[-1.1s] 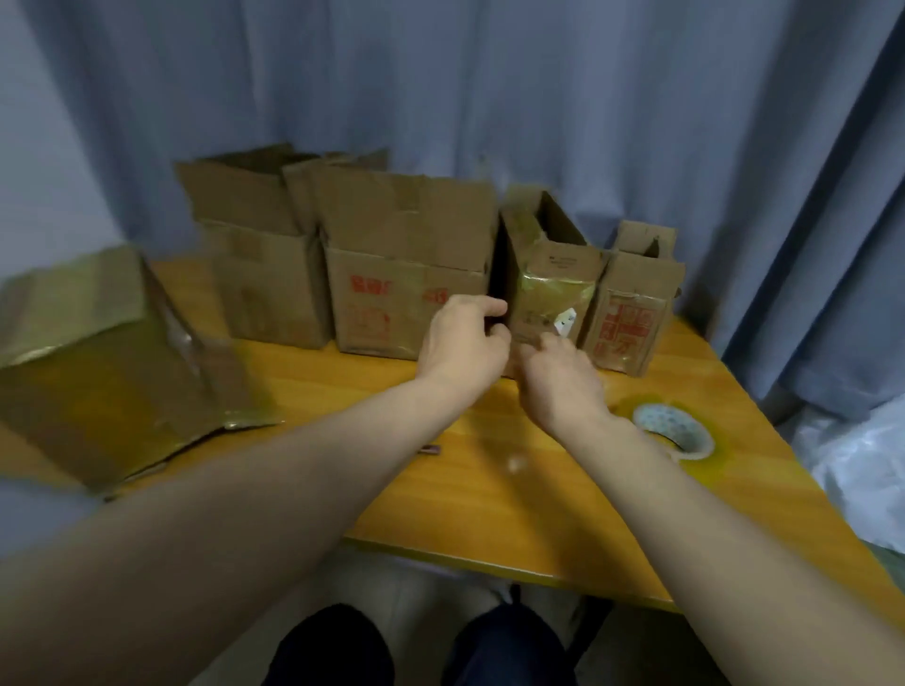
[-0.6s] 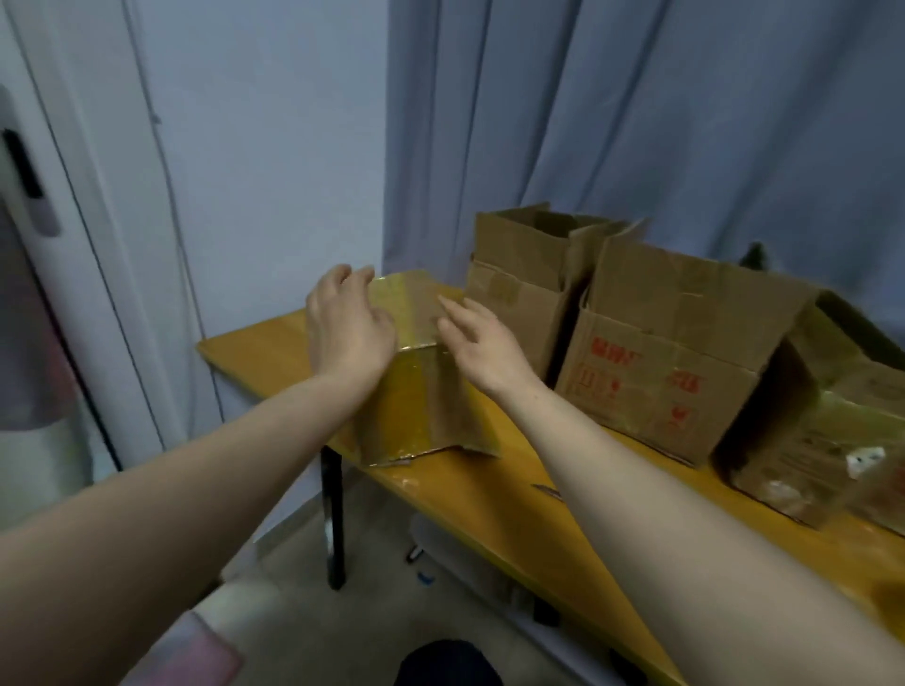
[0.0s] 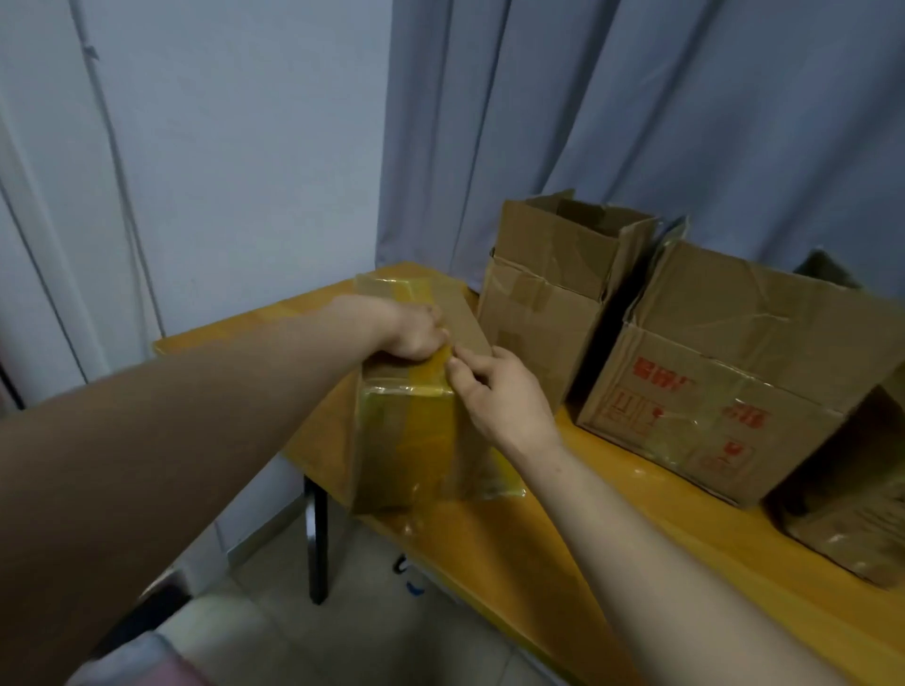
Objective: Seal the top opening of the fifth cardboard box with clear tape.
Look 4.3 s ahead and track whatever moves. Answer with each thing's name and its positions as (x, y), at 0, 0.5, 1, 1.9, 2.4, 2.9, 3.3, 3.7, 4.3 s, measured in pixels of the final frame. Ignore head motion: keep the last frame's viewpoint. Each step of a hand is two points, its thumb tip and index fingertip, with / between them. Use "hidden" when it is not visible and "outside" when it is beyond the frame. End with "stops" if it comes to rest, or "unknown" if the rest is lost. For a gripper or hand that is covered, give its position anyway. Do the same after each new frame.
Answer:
cardboard box with yellowish tape and white shipping label: (417, 396) (422, 388) (415, 411) (396, 388) (383, 380) (394, 373) (431, 406) (421, 405) (438, 381)
left hand: (447, 327)/(435, 306) (454, 319)/(439, 292) (428, 420)/(447, 342) (402, 313)/(356, 256) (366, 299)/(310, 256) (346, 287)/(325, 308) (401, 346)/(343, 303) (379, 343)/(374, 347) (359, 359)/(334, 317)
right hand: (451, 360)/(448, 350) (462, 353)/(447, 357) (437, 367)/(433, 345) (353, 422)/(407, 346) (313, 427)/(390, 348) (439, 393)/(458, 352) (405, 333)/(406, 316) (403, 333)/(400, 316) (526, 309)/(551, 332)

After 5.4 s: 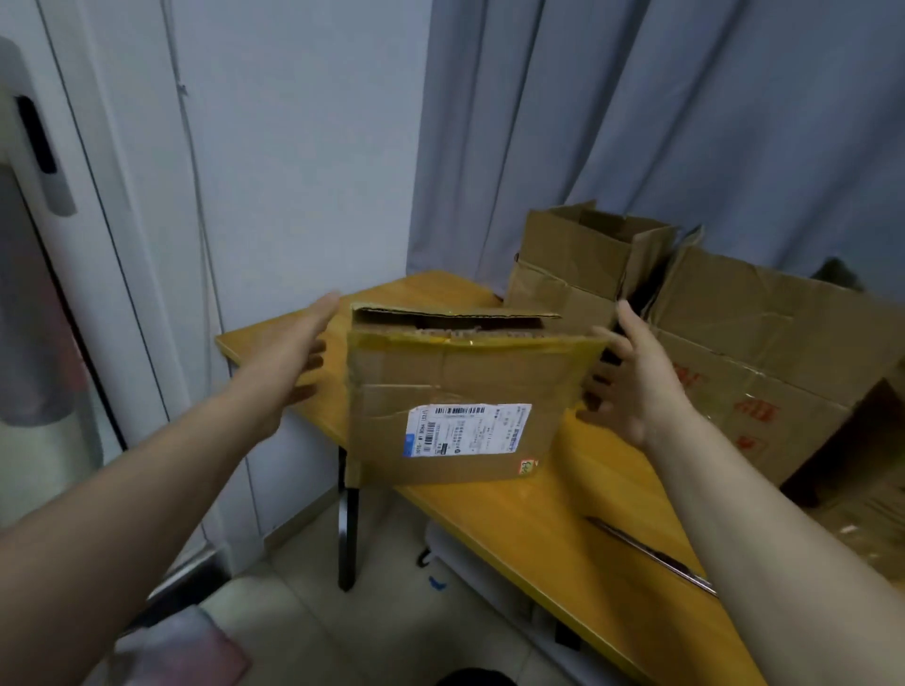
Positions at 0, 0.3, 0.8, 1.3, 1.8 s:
cardboard box with yellowish tape and white shipping label: (460, 399) (461, 398) (446, 400) (448, 389) (416, 367)
left hand: (342, 299)/(338, 326) (420, 330)/(363, 252) (358, 283)/(351, 260) (344, 357)/(429, 338) (325, 350)/(327, 285)
right hand: (607, 302)/(572, 333) (546, 316)/(543, 319) (504, 349)/(514, 388) (514, 328)/(520, 336) (568, 265)/(535, 310)

